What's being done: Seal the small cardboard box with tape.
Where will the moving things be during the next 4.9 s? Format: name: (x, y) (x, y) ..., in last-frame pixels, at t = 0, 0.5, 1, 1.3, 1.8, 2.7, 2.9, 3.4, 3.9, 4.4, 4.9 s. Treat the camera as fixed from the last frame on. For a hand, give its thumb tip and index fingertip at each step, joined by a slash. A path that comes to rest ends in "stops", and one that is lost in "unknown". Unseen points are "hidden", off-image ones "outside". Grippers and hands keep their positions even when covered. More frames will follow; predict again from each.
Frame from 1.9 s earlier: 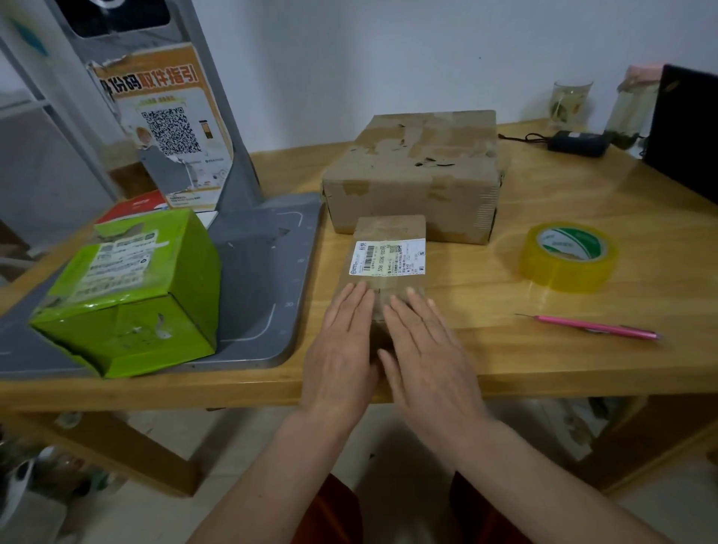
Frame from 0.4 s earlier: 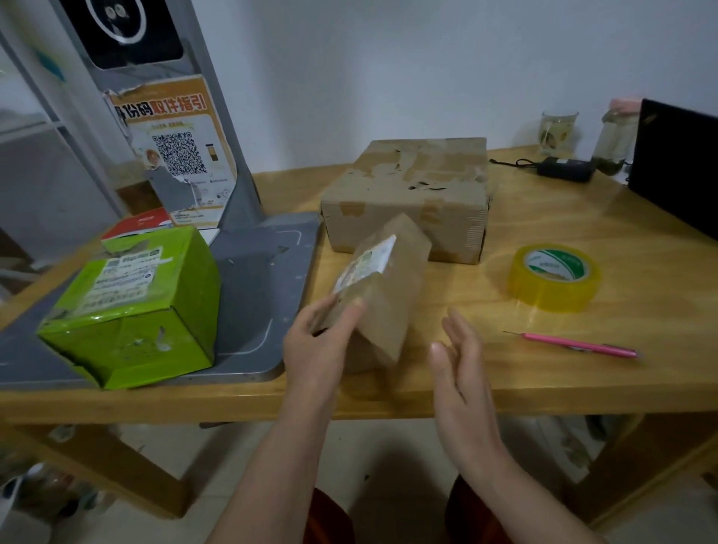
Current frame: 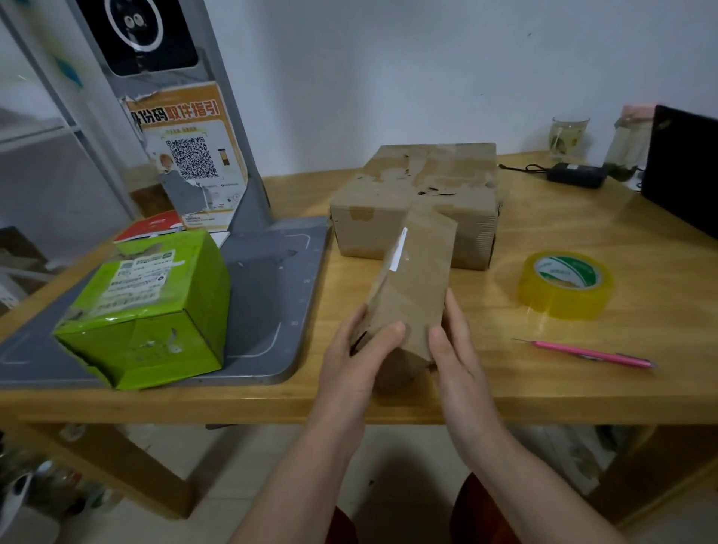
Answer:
small cardboard box: (406, 297) (426, 301) (435, 256) (408, 282) (403, 299) (408, 295) (407, 294) (406, 295) (404, 294) (396, 292) (399, 288)
left hand: (414, 325)/(376, 296) (407, 395)/(358, 295) (427, 360)/(335, 262) (448, 296)/(401, 238) (446, 341)/(436, 294) (424, 335)/(394, 293) (426, 333)/(399, 297) (428, 334)/(405, 295) (428, 336)/(403, 297) (420, 337)/(418, 304) (443, 326)/(430, 257)
right hand: (430, 323)/(443, 284) (471, 262)/(487, 247) (447, 295)/(494, 232) (422, 340)/(469, 275) (416, 364)/(441, 315) (430, 332)/(426, 290) (425, 305)/(429, 288) (426, 295)/(437, 323) (431, 302)/(437, 321) (437, 295)/(453, 299) (459, 299)/(444, 299)

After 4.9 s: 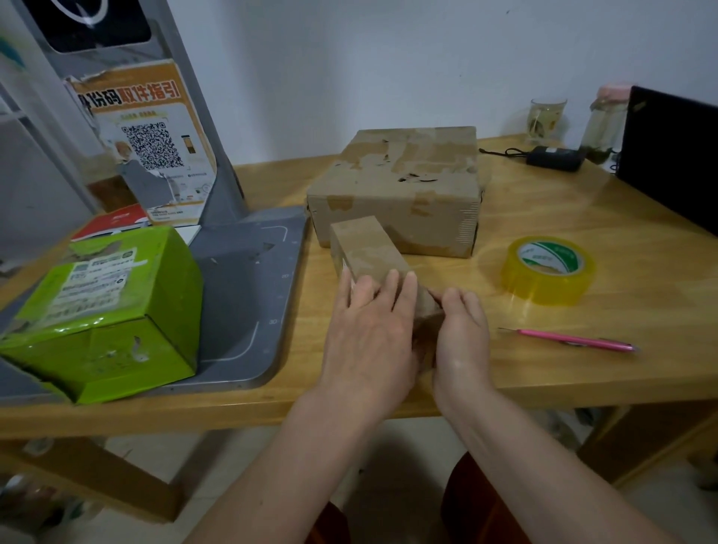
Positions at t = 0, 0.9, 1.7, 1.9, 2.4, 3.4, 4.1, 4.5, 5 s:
small cardboard box: (381, 280) (380, 299) stops
roll of yellowish packing tape: (547, 269) (547, 269) (549, 267) (562, 264) (537, 267) stops
pink utility knife: (572, 340) (572, 340) (572, 340) (572, 340) (572, 340) (554, 318) (542, 283) (549, 331) (573, 344)
left hand: (428, 321)/(413, 248) (518, 342)/(503, 248) (516, 290)/(517, 283) (527, 307)/(530, 300) (495, 307)/(503, 302) (479, 311)/(475, 296) (489, 312)/(469, 295) (467, 327)/(481, 319) (502, 327)/(495, 295)
right hand: (443, 291)/(429, 291) (496, 307)/(490, 298) (558, 297)/(547, 264) (544, 283)/(543, 257) (528, 288)/(517, 258) (539, 309)/(542, 311) (524, 267)/(532, 280) (523, 331)/(536, 336) (527, 285)/(496, 272)

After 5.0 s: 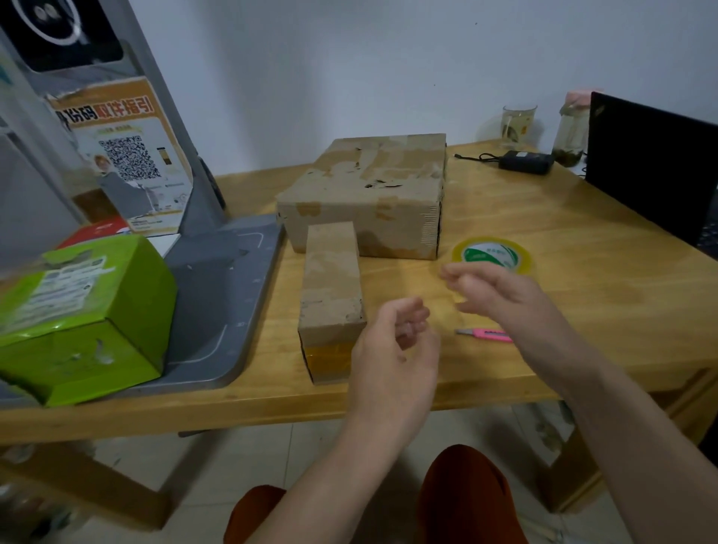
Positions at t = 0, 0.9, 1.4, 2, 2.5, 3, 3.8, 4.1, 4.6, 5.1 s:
strip of clear tape: hidden (318, 308) (322, 290) (336, 294) (334, 301) (326, 307) hidden hidden hidden hidden
left hand: (436, 321)/(431, 292) (322, 337)/(239, 235) (312, 280)/(309, 290) (323, 280)/(319, 286) (332, 286)/(306, 250) (284, 301)/(278, 253) (347, 337)/(330, 288) (353, 341)/(299, 272) (364, 370)/(340, 314) (359, 359)/(308, 298)
right hand: (453, 281)/(435, 271) (342, 288)/(336, 297) (335, 270)/(343, 288) (348, 276)/(355, 298) (340, 285)/(362, 299) (335, 292)/(356, 301) (320, 324)/(319, 294) (336, 320)/(358, 280) (344, 307)/(372, 264) (399, 292)/(377, 288)

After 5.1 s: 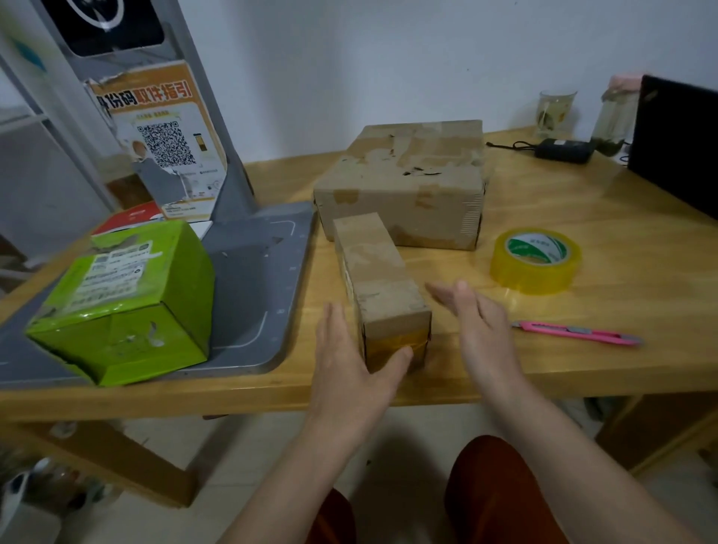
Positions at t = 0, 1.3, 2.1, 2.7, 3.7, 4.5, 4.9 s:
small cardboard box: (383, 292) (378, 297) (390, 307) (390, 307) (370, 305) stops
roll of yellowish packing tape: (535, 260) (548, 247) (542, 232) (563, 190) (513, 259) (507, 264) (506, 265)
left hand: (412, 349)/(357, 286) (459, 335)/(446, 257) (502, 239)/(505, 234) (461, 167)/(469, 177) (382, 240)/(380, 265) (377, 242)/(373, 264) (357, 244)/(350, 197)
right hand: (452, 281)/(426, 277) (536, 277)/(538, 246) (513, 262)/(522, 224) (551, 194)/(607, 150) (541, 234)/(517, 187) (528, 244)/(506, 203) (527, 245)/(507, 202)

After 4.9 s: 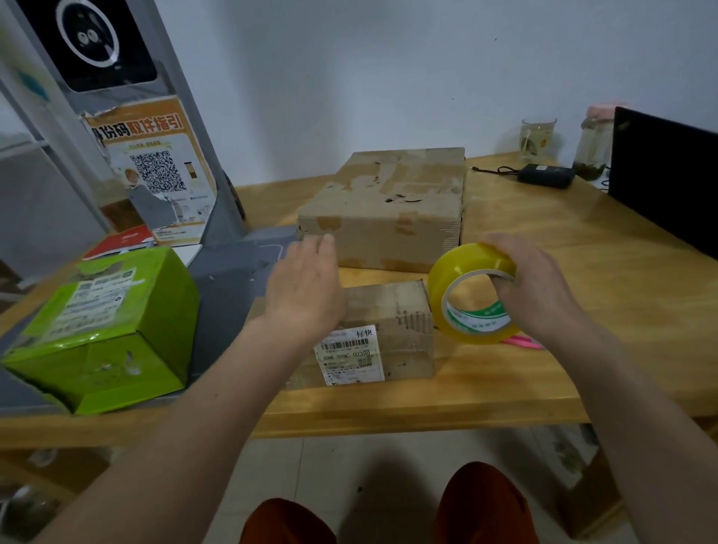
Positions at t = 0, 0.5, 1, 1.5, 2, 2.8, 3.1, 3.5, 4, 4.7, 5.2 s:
small cardboard box: (341, 334) (334, 338) (335, 336) (334, 333) (380, 294) (326, 295) (328, 296) (325, 294) (320, 296) (384, 346) (413, 353)
roll of yellowish packing tape: (478, 293) (475, 296) (472, 298) (469, 305) (408, 146) (460, 198) (453, 226) (445, 231) (434, 236) (347, 245) (353, 276)
left hand: (333, 273)/(327, 227) (443, 351)/(408, 269) (417, 348)/(363, 267) (443, 350)/(417, 282) (430, 267)/(375, 193) (339, 272)/(308, 214) (345, 282)/(310, 215) (436, 297)/(376, 189) (364, 285)/(285, 187) (365, 338)/(327, 278) (358, 363)/(337, 310)
right hand: (498, 273)/(478, 231) (497, 276)/(476, 236) (489, 279)/(474, 241) (476, 279)/(473, 245) (409, 157)/(426, 128) (466, 173)/(468, 163) (457, 203)/(458, 196) (453, 205)/(456, 190) (444, 213)/(446, 203) (339, 244)/(363, 212) (370, 275)/(370, 245)

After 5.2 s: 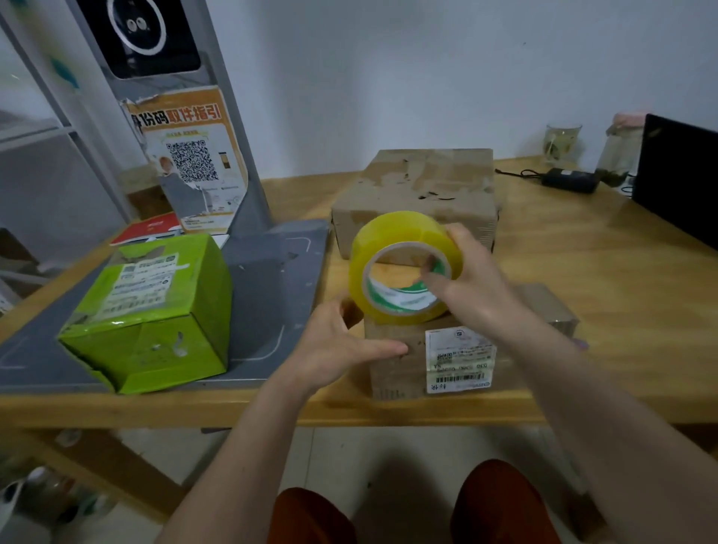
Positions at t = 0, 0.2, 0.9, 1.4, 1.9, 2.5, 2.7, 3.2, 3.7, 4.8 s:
small cardboard box: (469, 343) (456, 338) (409, 333) (410, 333) (407, 333) (407, 329) (406, 328) (408, 328) (404, 329) (457, 296)
roll of yellowish packing tape: (405, 267) (484, 256) (504, 246) (501, 247) (479, 249) (547, 265) (545, 268) (543, 272) (539, 273) (492, 143)
left hand: (409, 352)/(381, 301) (388, 348)/(372, 294) (352, 350)/(338, 293) (383, 359)/(342, 273) (470, 344)/(415, 263) (467, 341)/(415, 254) (469, 344)/(414, 258) (524, 356)/(464, 257) (460, 346)/(403, 261) (492, 276)/(445, 204)
right hand: (422, 267)/(423, 238) (496, 254)/(494, 220) (523, 233)/(518, 207) (506, 257)/(506, 244) (489, 252)/(502, 238) (571, 253)/(567, 243) (570, 255)/(566, 249) (572, 259)/(569, 241) (572, 259)/(567, 233) (503, 159)/(503, 153)

